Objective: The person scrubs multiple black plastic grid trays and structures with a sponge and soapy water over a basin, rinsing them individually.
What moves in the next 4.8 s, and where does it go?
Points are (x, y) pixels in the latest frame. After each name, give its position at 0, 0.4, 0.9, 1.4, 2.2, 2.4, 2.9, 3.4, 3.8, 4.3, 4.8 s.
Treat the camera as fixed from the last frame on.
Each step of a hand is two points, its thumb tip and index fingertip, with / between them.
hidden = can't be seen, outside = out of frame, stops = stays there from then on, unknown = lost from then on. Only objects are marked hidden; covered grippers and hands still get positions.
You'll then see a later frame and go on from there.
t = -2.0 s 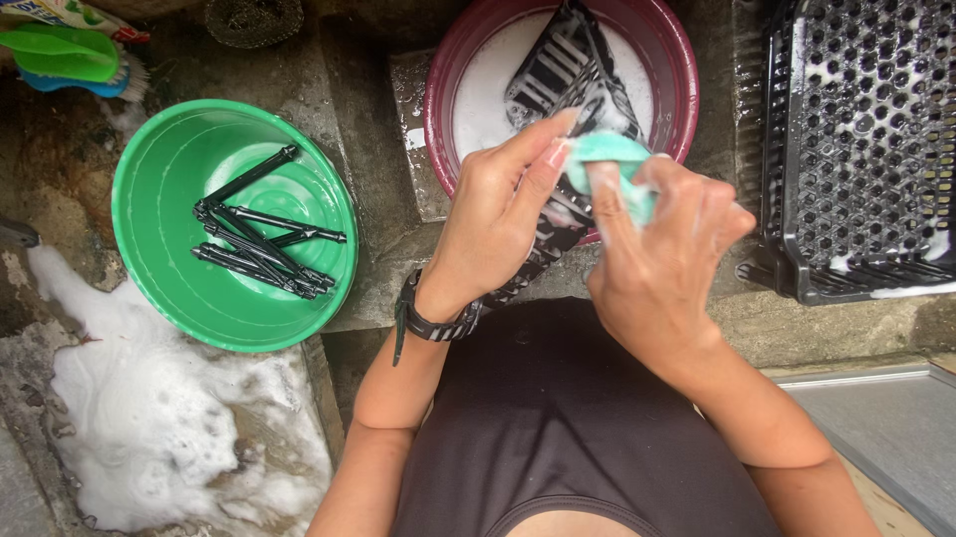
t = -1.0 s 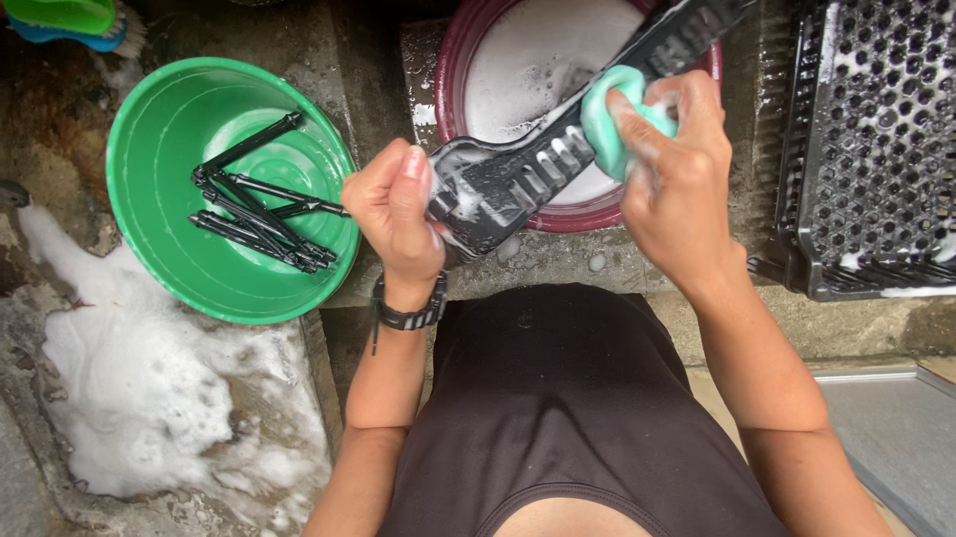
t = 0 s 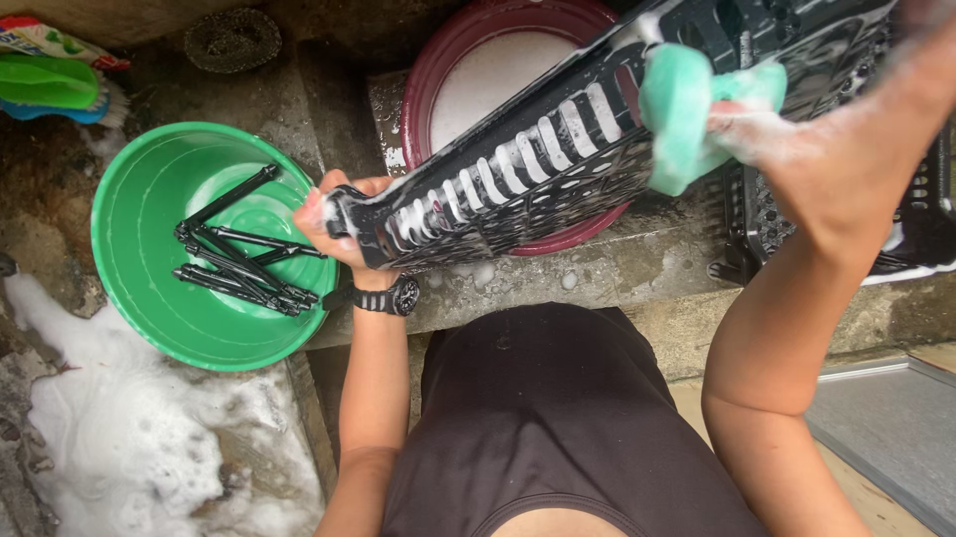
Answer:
black plastic grid tray: (597, 149) (613, 146) (584, 107) (584, 151) (636, 138) (638, 152) (621, 109) (619, 128) (595, 146) (561, 152) (554, 186)
round mint-green sponge: (592, 186) (552, 237) (560, 186) (567, 212) (578, 151) (586, 150) (562, 114) (537, 154) (538, 160) (497, 167) (475, 196)
left hand: (310, 194)/(344, 207) (416, 175)/(410, 158) (541, 189)/(531, 192) (562, 231)/(563, 208) (583, 159)/(541, 142) (579, 159)/(576, 135) (533, 130)/(551, 91) (530, 159)/(528, 120) (541, 146)/(538, 116) (496, 167)/(492, 120) (450, 182)/(443, 178)

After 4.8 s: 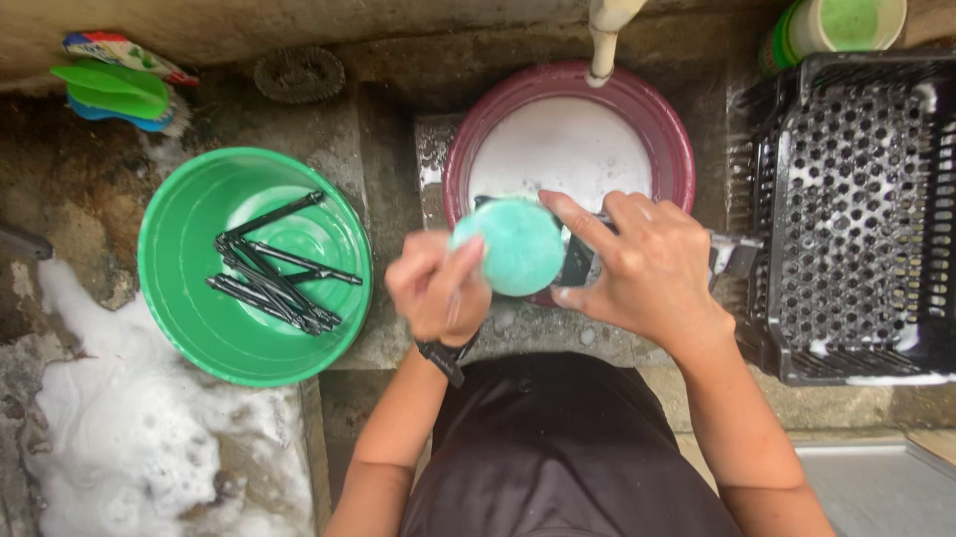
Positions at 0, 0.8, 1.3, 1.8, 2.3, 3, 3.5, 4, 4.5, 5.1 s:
black plastic grid tray: (586, 246) (574, 222) (583, 225) (581, 211) (573, 221) (554, 224) (547, 233) (577, 221) (600, 182) (596, 191)
round mint-green sponge: (509, 248) (492, 201) (526, 232) (473, 183) (590, 218) (633, 232) (658, 251) (495, 206) (548, 178) (541, 165)
left hand: (484, 229)/(481, 228) (485, 198)/(472, 165) (533, 280)/(521, 233) (503, 223)/(476, 175) (582, 248)/(586, 214) (604, 262)/(605, 236) (650, 277)/(645, 255) (486, 234)/(478, 193) (549, 223)/(548, 186) (558, 189)/(536, 154)
right hand: (561, 292)/(546, 196) (562, 267)/(552, 168) (567, 263)/(550, 169) (617, 261)/(624, 156) (616, 274)/(663, 192) (629, 273)/(650, 192) (619, 271)/(633, 204) (631, 274)/(666, 192) (711, 141)/(725, 198) (683, 164)/(700, 219)

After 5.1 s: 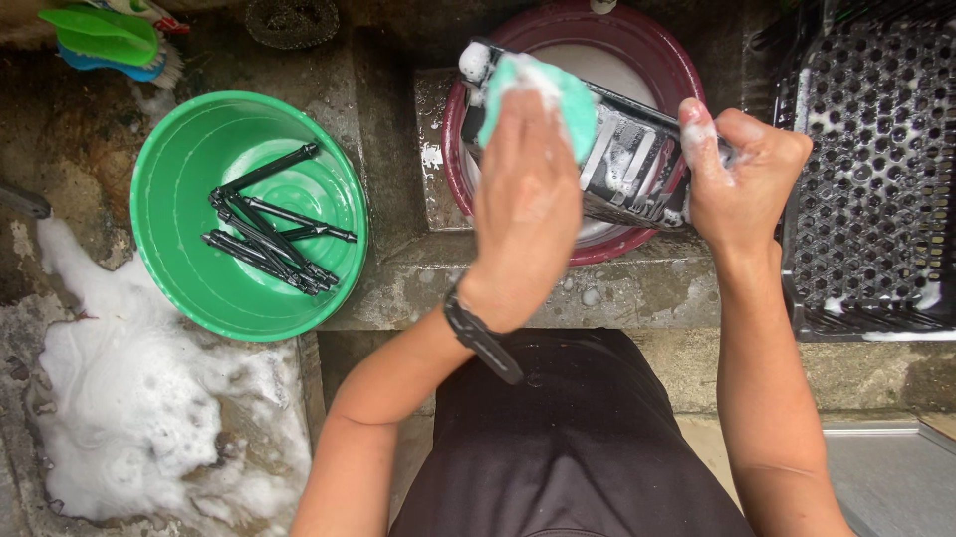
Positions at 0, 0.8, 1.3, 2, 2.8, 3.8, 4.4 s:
black plastic grid tray: (597, 146) (567, 154) (570, 154) (550, 125) (516, 126) (523, 132) (559, 133)
round mint-green sponge: (541, 112) (565, 146) (460, 100) (624, 162) (497, 134) (490, 157) (477, 189)
left hand: (558, 136)/(536, 101) (559, 164)/(551, 125) (504, 142)/(518, 101) (637, 192)/(664, 152) (517, 171)/(529, 138) (488, 177)/(527, 147) (510, 200)/(511, 182)
right hand: (686, 113)/(703, 174) (696, 127)/(685, 178) (712, 111)/(697, 171) (709, 146)/(662, 161) (564, 135)/(562, 144) (564, 173)/(527, 108) (603, 140)/(585, 99)

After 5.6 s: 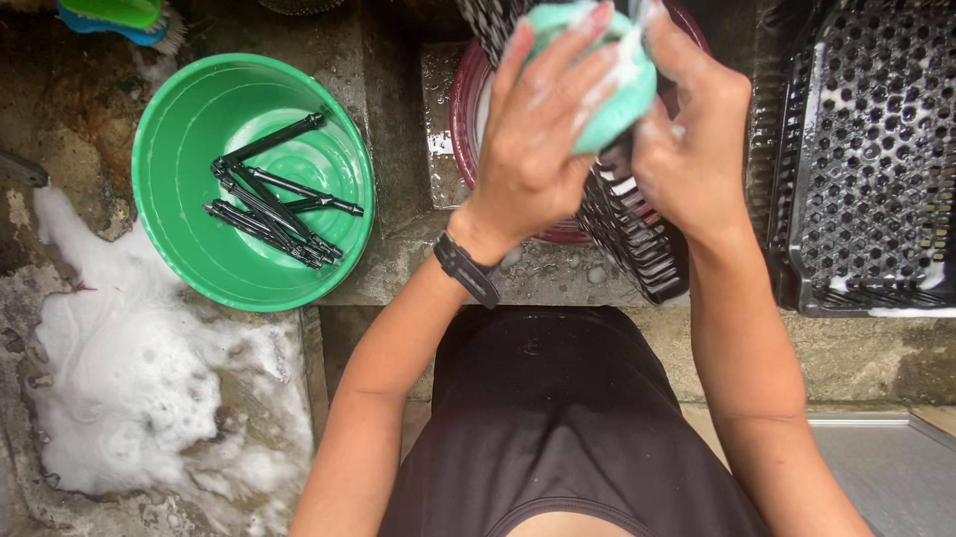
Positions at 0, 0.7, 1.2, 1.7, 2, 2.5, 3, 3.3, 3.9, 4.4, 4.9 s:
black plastic grid tray: (605, 157) (569, 133) (560, 126) (546, 118) (554, 120) (574, 141) (577, 152) (552, 141) (548, 116) (553, 118) (590, 112)
round mint-green sponge: (590, 75) (573, 132) (555, 71) (536, 101) (507, 35) (556, 76) (608, 95) (630, 90) (604, 90) (627, 205) (645, 209)
left hand: (603, 120)/(617, 66) (577, 165)/(601, 137) (538, 83)/(555, 37) (530, 131)/(553, 97) (525, 75)/(529, 21) (518, 92)/(534, 40) (565, 120)/(601, 66) (620, 160)/(634, 92) (610, 156)/(604, 136) (617, 256)/(618, 243) (628, 228)/(668, 198)
right hand: (633, 81)/(620, 15) (623, 154)/(610, 109) (595, 158)/(586, 120) (602, 152)/(594, 116) (599, 151)/(592, 116) (659, 123)/(633, 106) (717, 121)/(678, 92) (672, 138)/(642, 110) (650, 149)/(624, 116) (692, 91)/(621, 100) (782, 74)/(663, 62)

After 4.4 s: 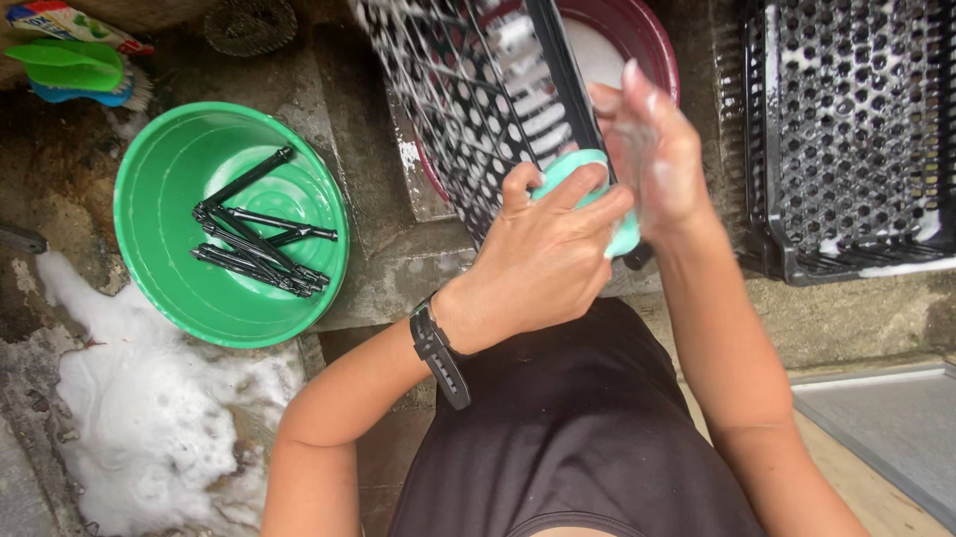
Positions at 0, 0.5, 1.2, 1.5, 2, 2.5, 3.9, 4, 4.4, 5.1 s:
black plastic grid tray: (500, 119) (538, 108) (586, 171) (579, 176) (532, 156) (505, 143) (643, 150) (636, 147) (644, 150) (629, 138)
round mint-green sponge: (590, 197) (609, 199) (581, 134) (557, 129) (497, 135) (443, 95) (578, 75) (696, 157) (585, 53) (639, 196)
left hand: (587, 251)/(586, 237) (595, 220)/(630, 185) (577, 150)/(597, 96) (563, 150)/(579, 107) (536, 177)/(532, 116) (481, 150)/(471, 89) (584, 92)/(582, 46) (693, 177)/(722, 134) (575, 73)/(586, 42) (643, 231)/(677, 205)
right hand: (636, 72)/(568, 90) (706, 50)/(597, 48) (698, 150)/(683, 187) (660, 135)/(662, 163) (575, 144)/(583, 132) (569, 152)/(546, 96) (734, 206)/(702, 217) (737, 205)/(702, 211) (747, 208)/(714, 217) (747, 190)/(715, 206)

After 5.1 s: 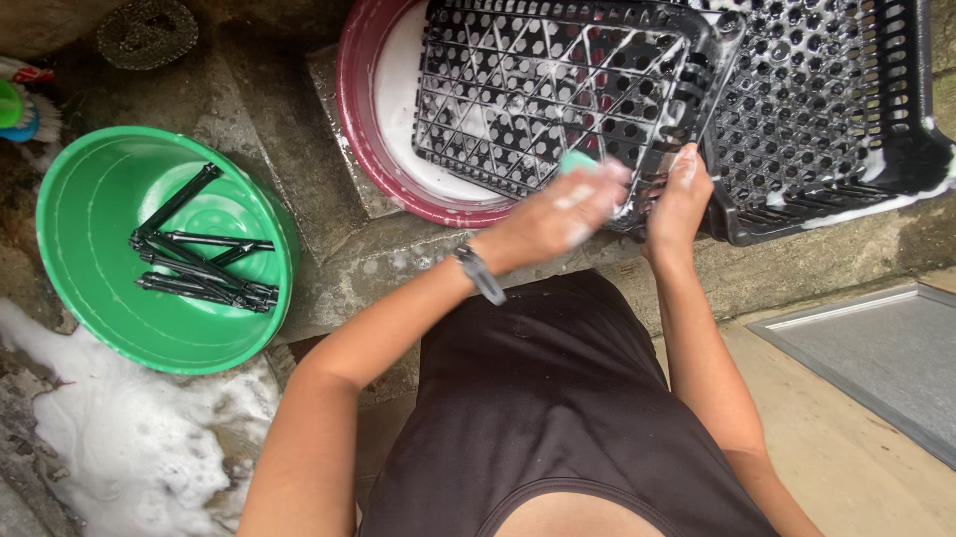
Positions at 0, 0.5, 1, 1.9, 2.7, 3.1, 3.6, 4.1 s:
black plastic grid tray: (568, 107) (454, 163) (393, 169) (374, 162) (400, 157) (346, 200) (353, 175) (366, 146)
round mint-green sponge: (583, 169) (442, 188) (306, 206) hidden (304, 109) (347, 102) (328, 201) (382, 196)
left hand: (593, 205)/(621, 174) (428, 106)/(426, 94) (312, 195)/(270, 171) (300, 162)/(244, 143) (313, 148)/(260, 102) (330, 219)/(249, 163) (342, 228)/(255, 164) (348, 209)/(256, 140)
right hand: (693, 147)/(665, 166) (491, 251)/(492, 196) (398, 163)/(389, 163) (447, 42)/(432, 49) (298, 113)/(302, 81) (346, 105)/(330, 80) (342, 201)/(292, 200) (396, 205)/(351, 176)

